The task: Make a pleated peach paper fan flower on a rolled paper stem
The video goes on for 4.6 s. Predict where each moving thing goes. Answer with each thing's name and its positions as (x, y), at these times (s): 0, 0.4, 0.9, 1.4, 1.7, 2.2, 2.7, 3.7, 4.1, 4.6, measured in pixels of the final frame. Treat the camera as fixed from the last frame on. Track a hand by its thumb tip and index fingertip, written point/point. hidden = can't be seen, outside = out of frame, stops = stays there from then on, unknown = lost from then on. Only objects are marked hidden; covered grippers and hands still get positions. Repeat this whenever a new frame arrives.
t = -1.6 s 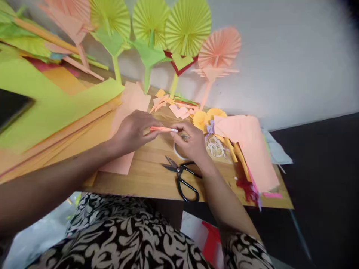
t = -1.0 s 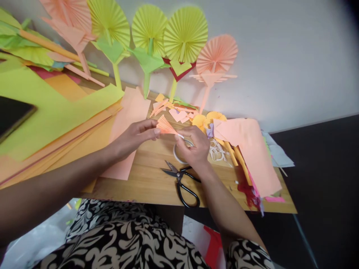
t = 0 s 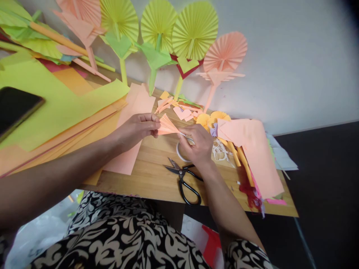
small pleated peach paper fan: (168, 127) (168, 131) (170, 134) (169, 129) (169, 132) (171, 133) (169, 131) (175, 136) stops
left hand: (162, 127)/(158, 126) (164, 130)/(159, 130) (175, 139)/(168, 136) (168, 129)/(162, 133) (168, 133)/(163, 134) (170, 140)/(167, 136) (166, 134)/(161, 136) (167, 140)/(165, 139) (167, 137)/(165, 137) (170, 137)/(167, 135)
right hand: (181, 132)/(177, 133) (176, 132)/(171, 130) (169, 137)/(173, 138) (174, 132)/(174, 131) (170, 135)/(172, 127) (171, 133)/(173, 131) (172, 133)/(176, 135) (174, 137)/(175, 128) (196, 122)/(197, 117) (172, 133)/(179, 140)

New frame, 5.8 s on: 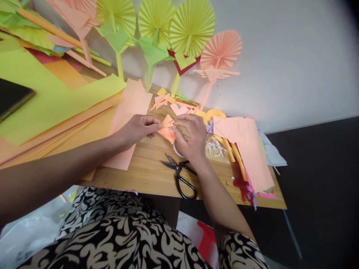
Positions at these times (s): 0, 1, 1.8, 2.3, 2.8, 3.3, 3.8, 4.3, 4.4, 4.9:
left hand: (166, 128)/(159, 132) (164, 127)/(160, 131) (164, 129)/(155, 134) (165, 128)/(155, 134) (165, 134)/(162, 133) (165, 133)/(161, 134) (164, 131)/(162, 133) (163, 130)/(163, 134) (164, 130)/(163, 135) (166, 132)/(168, 128)
right hand: (173, 127)/(172, 126) (169, 128)/(170, 130) (164, 134)/(170, 137) (163, 134)/(168, 136) (166, 130)/(171, 132) (182, 123)/(185, 127) (172, 130)/(175, 119) (173, 130)/(173, 121) (173, 130)/(172, 123) (175, 128)/(176, 130)

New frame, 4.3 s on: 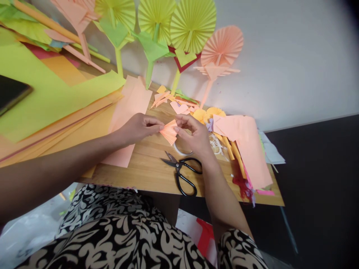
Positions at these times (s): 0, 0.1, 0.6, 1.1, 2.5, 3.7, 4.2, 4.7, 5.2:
small pleated peach paper fan: (169, 132) (169, 132) (170, 130) (169, 126) (167, 129) (169, 124) (170, 132) (169, 123) (169, 123)
left hand: (164, 128)/(164, 131) (164, 128)/(163, 133) (167, 130)/(169, 126) (164, 123)/(164, 123) (164, 127)/(162, 129) (163, 121)/(160, 124) (167, 129)/(162, 130) (161, 120)/(159, 121) (161, 121)/(160, 122)
right hand: (174, 128)/(173, 119) (174, 128)/(172, 121) (175, 126)/(176, 127) (165, 138)/(167, 114) (170, 130)/(169, 131) (174, 127)/(173, 127) (170, 129)/(171, 136) (177, 125)/(177, 129) (172, 128)/(172, 119)

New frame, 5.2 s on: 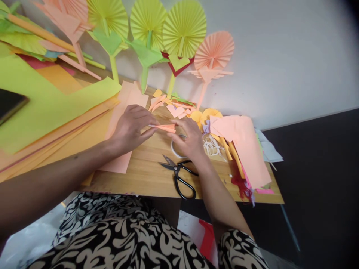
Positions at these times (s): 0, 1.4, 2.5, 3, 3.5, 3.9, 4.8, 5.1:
small pleated peach paper fan: (165, 128) (161, 125) (158, 126) (159, 126) (161, 124) (160, 129) (163, 129) (162, 131)
left hand: (157, 126)/(156, 127) (162, 130)/(157, 130) (154, 131)/(155, 131) (154, 128)/(155, 129) (158, 128)/(155, 129) (159, 121)/(157, 127) (163, 136)/(165, 122) (162, 134)/(159, 132)
right hand: (168, 132)/(168, 123) (159, 139)/(158, 131) (166, 135)/(159, 125) (165, 135)/(159, 128) (167, 132)/(162, 128) (167, 133)/(162, 131) (167, 134)/(162, 135) (166, 136)/(161, 134)

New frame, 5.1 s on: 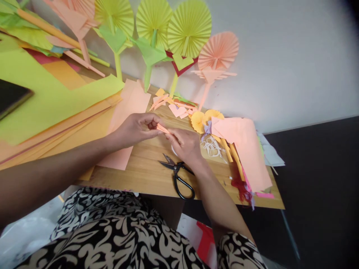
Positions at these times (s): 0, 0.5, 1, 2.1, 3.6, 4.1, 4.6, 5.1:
small pleated peach paper fan: (163, 129) (164, 132) (178, 123) (169, 128) (166, 125) (164, 125) (160, 124) (157, 131)
left hand: (163, 132)/(161, 130) (164, 131)/(159, 133) (169, 134)/(167, 133) (164, 130)/(159, 133) (159, 124)/(159, 126) (157, 119)/(160, 116) (161, 123)/(158, 133) (160, 132)/(163, 133)
right hand: (167, 134)/(162, 132) (164, 135)/(159, 134) (177, 124)/(172, 122) (171, 129)/(173, 130) (175, 125)/(172, 130) (169, 129)/(169, 123) (163, 133)/(166, 126) (165, 132)/(165, 130)

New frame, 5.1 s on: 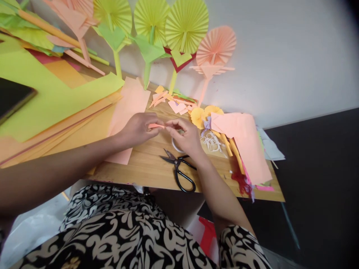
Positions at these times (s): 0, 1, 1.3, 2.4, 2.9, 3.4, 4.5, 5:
small pleated peach paper fan: (157, 126) (164, 116) (165, 116) (168, 120) (162, 127) (167, 126) stops
left hand: (160, 128)/(164, 129) (156, 116)/(150, 120) (156, 117)/(150, 120) (159, 119)/(157, 120) (164, 126)/(157, 130) (163, 123)/(155, 125) (164, 125)/(162, 123) (163, 123)/(159, 126)
right hand: (165, 127)/(165, 125) (181, 118)/(174, 112) (173, 123)/(170, 114) (177, 122)/(177, 122) (167, 128)/(166, 129) (170, 127)/(170, 130) (162, 129)/(162, 132) (166, 123)/(166, 130)

